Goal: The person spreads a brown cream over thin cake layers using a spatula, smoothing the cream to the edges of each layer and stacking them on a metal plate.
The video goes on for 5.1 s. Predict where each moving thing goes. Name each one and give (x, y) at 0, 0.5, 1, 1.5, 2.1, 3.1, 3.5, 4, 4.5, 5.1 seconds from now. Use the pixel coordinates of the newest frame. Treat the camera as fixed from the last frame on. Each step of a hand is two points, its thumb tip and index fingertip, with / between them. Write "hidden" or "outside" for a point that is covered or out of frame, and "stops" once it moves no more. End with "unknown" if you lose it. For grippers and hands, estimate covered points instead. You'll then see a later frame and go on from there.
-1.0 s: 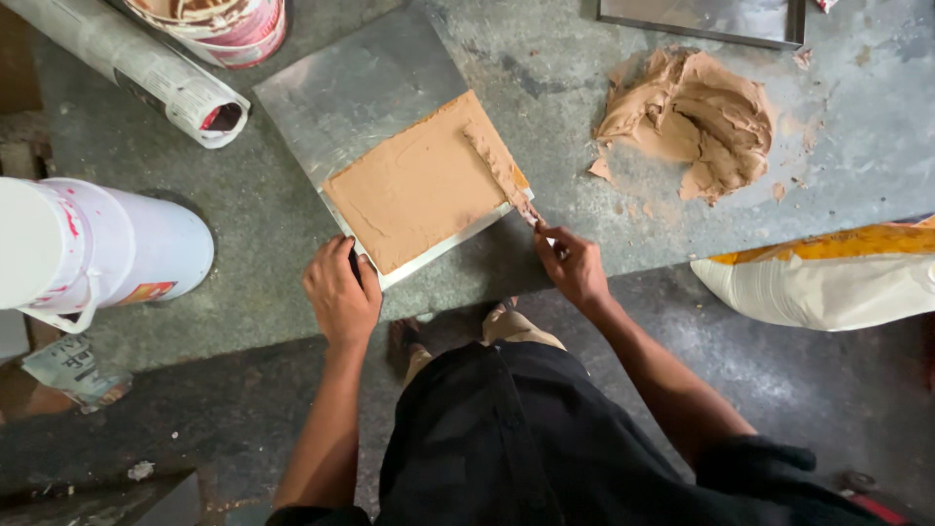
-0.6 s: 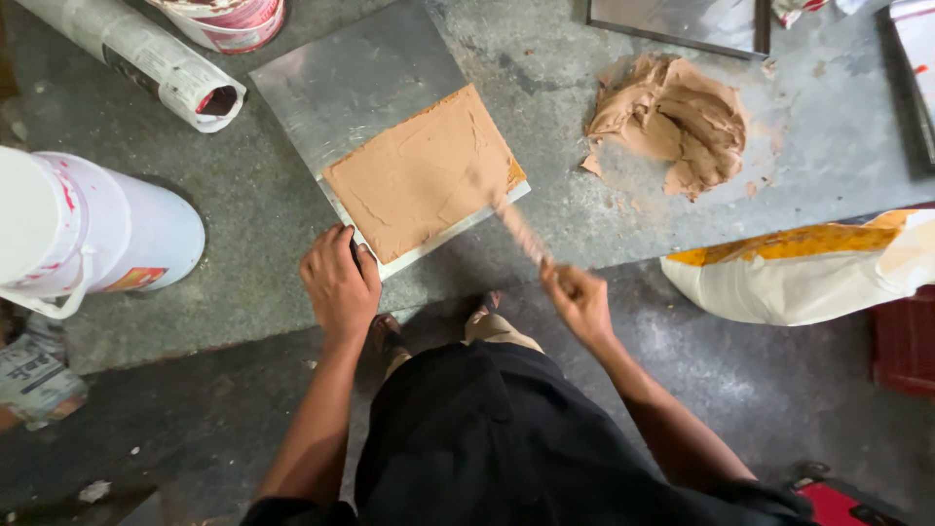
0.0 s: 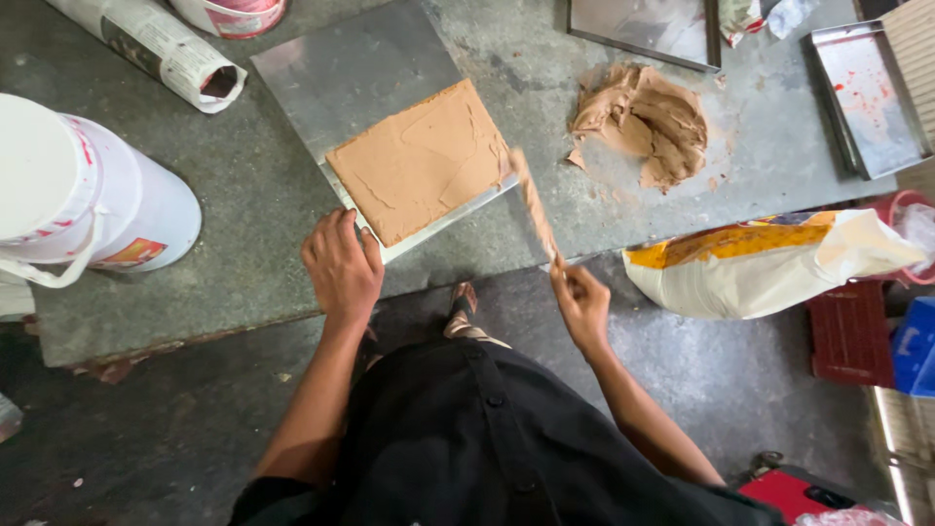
long cream-coated spatula: (545, 237) (558, 171) (488, 186) (419, 229) (414, 202) (497, 119) (403, 203) (501, 167) (416, 252) (489, 228)
left hand: (365, 228)/(350, 210) (365, 231)/(350, 212) (372, 235)/(355, 215) (361, 234)/(341, 206) (328, 235)/(302, 201) (337, 241)/(322, 213) (337, 241)/(321, 213) (337, 239)/(320, 209) (345, 236)/(319, 211) (345, 237)/(323, 212)
right hand: (553, 274)/(555, 279) (563, 198)/(566, 195) (502, 216)/(505, 218) (432, 255)/(438, 245) (437, 232)/(444, 218) (507, 143)/(513, 137) (430, 235)/(430, 224) (508, 191)/(509, 189) (437, 276)/(434, 272) (510, 260)/(505, 252)

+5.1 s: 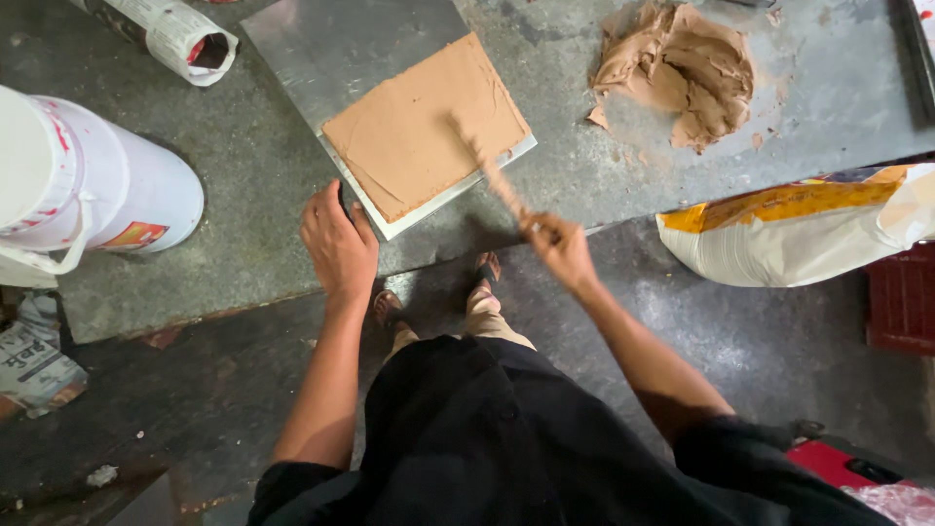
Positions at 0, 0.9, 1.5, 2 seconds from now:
long cream-coated spatula: (508, 197) (676, 166) (651, 184) (608, 212)
right hand: (530, 231)/(525, 222) (667, 209)/(681, 188) (649, 208)/(652, 193) (614, 244)/(605, 243)

